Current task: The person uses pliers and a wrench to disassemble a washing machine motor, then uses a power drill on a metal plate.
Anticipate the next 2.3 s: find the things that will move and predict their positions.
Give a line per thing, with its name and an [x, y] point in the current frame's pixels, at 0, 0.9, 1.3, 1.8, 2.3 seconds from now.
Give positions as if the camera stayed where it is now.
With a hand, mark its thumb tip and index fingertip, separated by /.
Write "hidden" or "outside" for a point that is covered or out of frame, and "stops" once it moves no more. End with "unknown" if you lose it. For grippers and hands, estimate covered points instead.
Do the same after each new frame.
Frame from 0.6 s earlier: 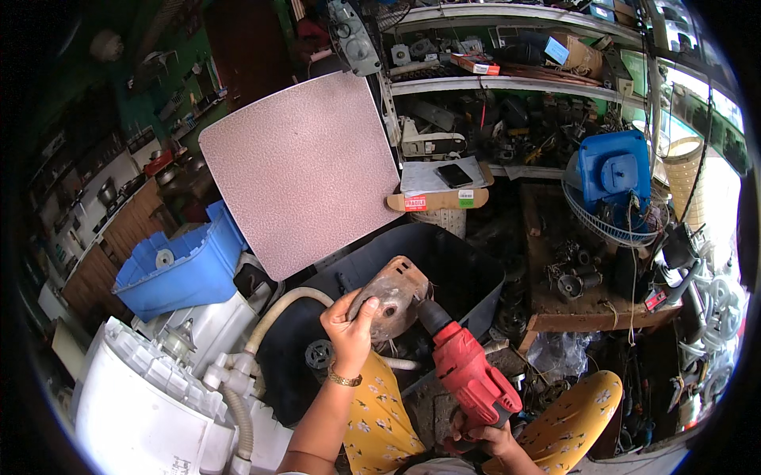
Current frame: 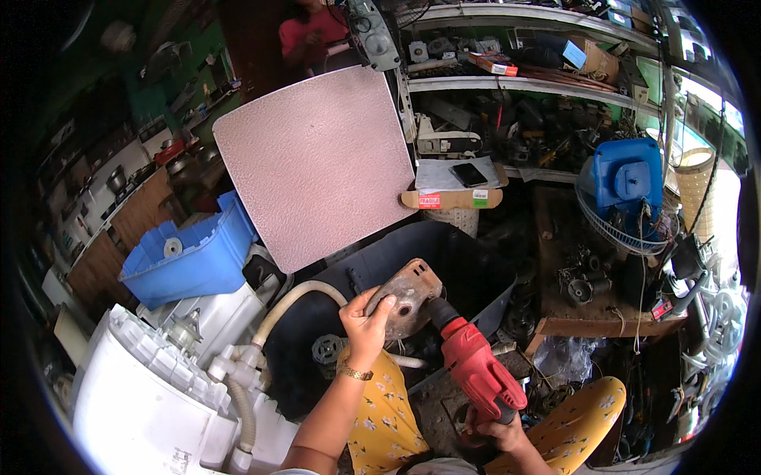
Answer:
rusty metal plate: [405, 299] [412, 297] [406, 293] [410, 310] [412, 313]
red power drill: [479, 370] [483, 367] [506, 379] [494, 377] [495, 376]
right hand: [479, 432]/[479, 395] [486, 427]/[474, 397] [508, 440]/[493, 404] [499, 437]/[490, 400] [500, 438]/[490, 404]

